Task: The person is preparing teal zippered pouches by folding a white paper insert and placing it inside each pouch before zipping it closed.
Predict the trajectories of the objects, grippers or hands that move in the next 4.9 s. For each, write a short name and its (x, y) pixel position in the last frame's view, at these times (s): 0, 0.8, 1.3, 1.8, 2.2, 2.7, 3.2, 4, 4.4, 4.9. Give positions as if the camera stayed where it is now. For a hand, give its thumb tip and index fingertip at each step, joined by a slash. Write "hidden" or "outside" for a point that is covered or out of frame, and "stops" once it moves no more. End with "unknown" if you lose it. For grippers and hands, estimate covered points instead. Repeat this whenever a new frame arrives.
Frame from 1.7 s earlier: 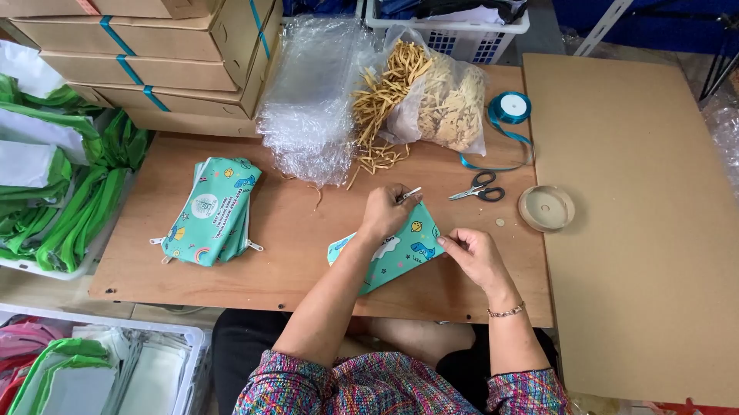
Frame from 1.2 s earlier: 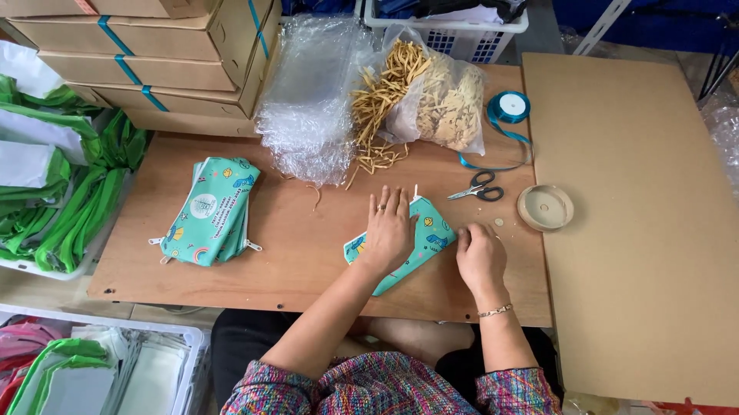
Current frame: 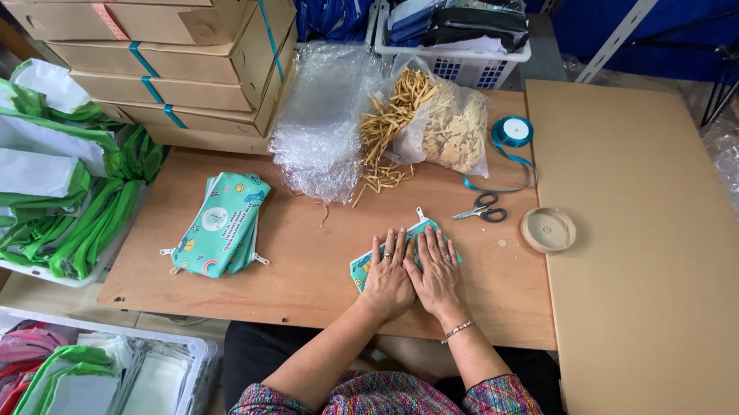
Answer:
teal printed zipper pouch: (405, 256) (406, 260) (408, 262) (458, 219) (409, 244) (413, 254) (412, 267) (399, 266) (360, 258) (239, 232)
left hand: (411, 279)/(412, 241) (414, 279)/(416, 242) (430, 283)/(420, 244) (390, 239)/(393, 212) (389, 234)/(392, 219) (431, 284)/(408, 235) (435, 281)/(420, 243) (384, 255)/(383, 249) (339, 242)/(342, 237) (218, 224)/(211, 212)
right hand: (404, 264)/(420, 235) (405, 263)/(424, 239) (433, 251)/(455, 227) (467, 239)/(467, 230) (378, 281)/(383, 238) (446, 243)/(452, 225) (458, 262)/(464, 250) (437, 265)/(455, 254) (389, 267)/(392, 258) (264, 250)/(267, 241)

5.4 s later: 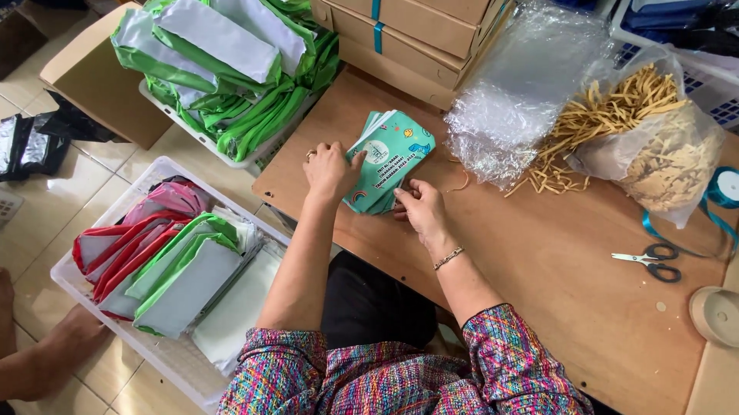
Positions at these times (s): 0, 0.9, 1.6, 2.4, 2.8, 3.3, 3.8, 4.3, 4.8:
teal zipper pouch with white lining: (238, 309) (238, 309) (238, 309) (238, 309) (247, 308) (234, 312) (342, 267) (538, 282) (556, 295)
left hand: (364, 156)/(342, 155) (369, 187)/(354, 168) (270, 290)/(265, 285) (294, 308)/(266, 275) (285, 300)/(256, 284) (249, 297)/(247, 294) (299, 265)/(295, 252) (463, 238)/(475, 226) (516, 284)/(522, 254)
right hand: (395, 190)/(409, 182) (401, 225)/(403, 215) (312, 298)/(307, 289) (294, 286)/(293, 278) (288, 278)/(287, 270) (274, 278)/(274, 277) (404, 246)/(406, 240) (589, 295)/(602, 284) (516, 283)/(528, 263)

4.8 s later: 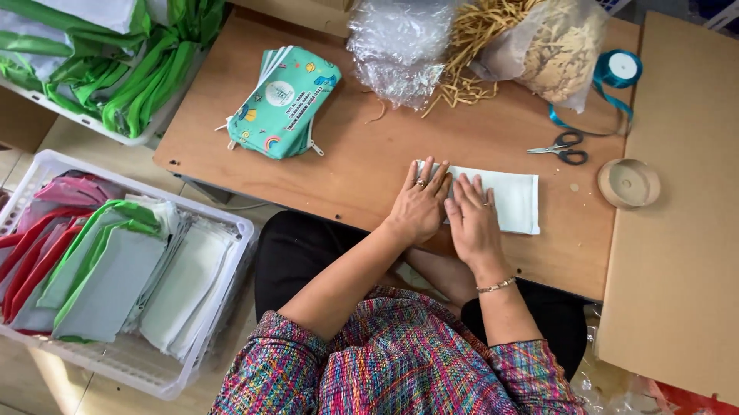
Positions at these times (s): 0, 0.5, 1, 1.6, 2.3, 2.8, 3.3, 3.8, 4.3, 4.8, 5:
teal zipper pouch with white lining: (477, 199) (473, 197) (476, 194) (495, 183) (490, 179) (498, 184) (481, 206) (490, 187) (472, 171) (465, 174) (496, 191)
left hand: (449, 205)/(450, 175) (451, 211)/(445, 178) (450, 223)/(452, 188) (463, 209)/(467, 177) (464, 177)/(433, 139) (456, 182)/(441, 150) (449, 176)/(444, 155) (443, 170)/(429, 168) (470, 196)/(476, 177) (475, 176)/(476, 169) (490, 171)/(528, 138)
right hand: (445, 201)/(454, 181) (485, 197)/(519, 183) (479, 205)/(504, 184) (461, 209)/(482, 185) (485, 188)/(483, 190) (472, 170)/(466, 164) (462, 179)/(462, 168) (475, 210)/(481, 188) (503, 201)/(499, 192) (484, 189)/(526, 164) (510, 190)/(517, 167)

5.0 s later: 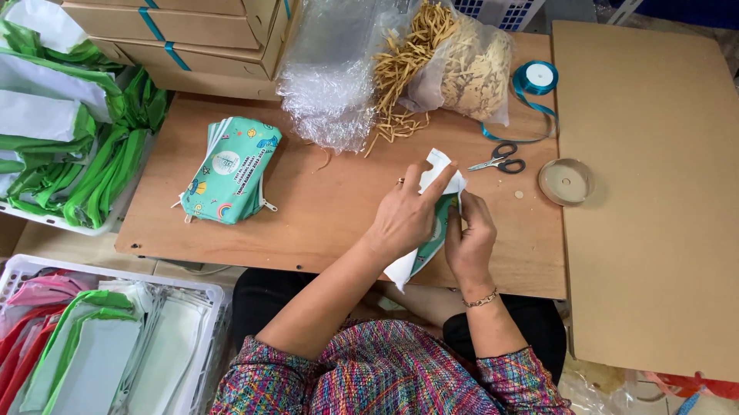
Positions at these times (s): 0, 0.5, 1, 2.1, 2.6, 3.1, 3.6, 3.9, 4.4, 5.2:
teal zipper pouch with white lining: (425, 221) (434, 260) (444, 261) (433, 241) (446, 254) (445, 251) (447, 235) (437, 237) (432, 210) (439, 258)
left hand: (428, 198)/(453, 163) (435, 204)/(432, 200) (431, 192)/(423, 209) (410, 184)/(404, 198) (408, 201)/(399, 220) (420, 205)/(407, 220) (409, 200)/(395, 220) (428, 246)/(412, 210) (426, 202)/(410, 205) (429, 214)/(420, 222)
right hand: (455, 210)/(455, 189) (451, 211)/(444, 212) (451, 199)/(446, 202) (442, 213)/(439, 215) (453, 209)/(443, 212) (445, 216)/(436, 221) (473, 227)/(472, 236) (460, 226)/(464, 238) (442, 205)/(477, 176) (447, 207)/(439, 209)

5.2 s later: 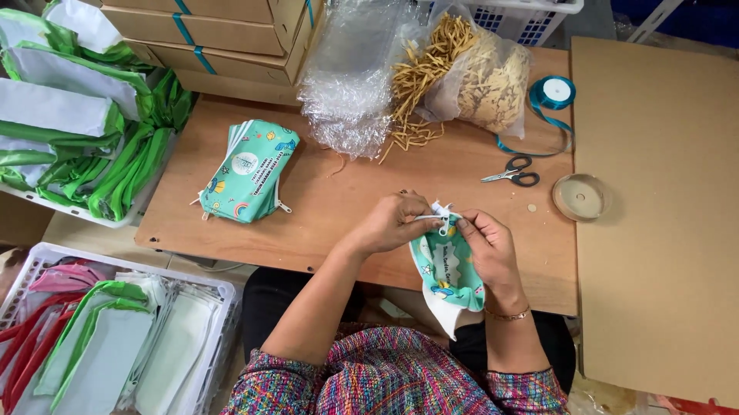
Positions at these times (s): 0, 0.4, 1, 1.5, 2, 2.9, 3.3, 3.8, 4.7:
teal zipper pouch with white lining: (448, 267) (458, 265) (468, 271) (452, 266) (447, 262) (450, 275) (466, 281) (461, 277) (460, 259)
left hand: (440, 223)/(431, 230) (442, 207)/(434, 226) (440, 223)/(436, 236) (449, 227)/(441, 223) (431, 212)/(424, 218) (452, 246)/(445, 240) (458, 249)/(456, 245) (456, 238)/(451, 241) (446, 236)/(442, 231)
right hand: (459, 217)/(450, 219) (462, 216)/(455, 221) (466, 218)/(459, 226) (474, 214)/(463, 227) (473, 212)/(462, 226) (462, 219)/(453, 235) (465, 221)/(461, 237) (464, 222)/(455, 235) (480, 225)/(465, 224)

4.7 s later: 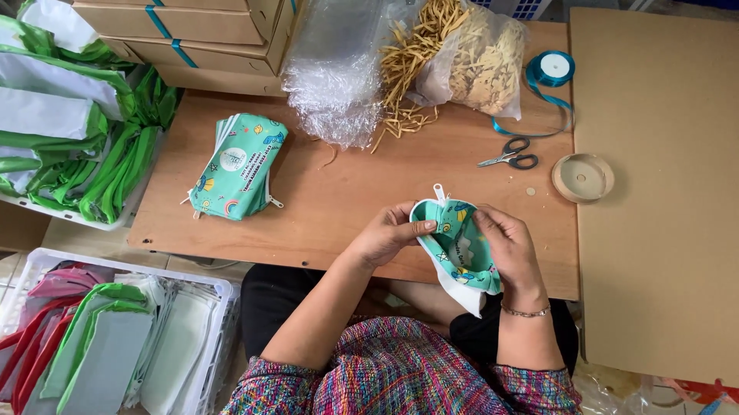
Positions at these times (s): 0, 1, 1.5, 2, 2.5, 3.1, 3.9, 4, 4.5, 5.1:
teal zipper pouch with white lining: (456, 248) (448, 229) (451, 224) (451, 225) (445, 221) (447, 220) (454, 220) (453, 225) (455, 225) (466, 233)
left hand: (441, 226)/(436, 220) (419, 205)/(422, 212) (416, 200)/(422, 207) (420, 198)/(424, 205) (425, 187)/(429, 203) (441, 186)/(440, 198) (444, 216)/(446, 198) (443, 221)/(447, 200) (437, 212)/(438, 195) (423, 209)/(430, 212)
right hand: (476, 212)/(461, 212) (463, 218)/(465, 208) (495, 206)/(487, 212) (497, 209)/(488, 208) (485, 207)/(475, 209) (485, 199)/(475, 203) (448, 211)/(452, 194) (451, 209)/(453, 203) (487, 193)/(482, 203) (491, 206)/(485, 216)

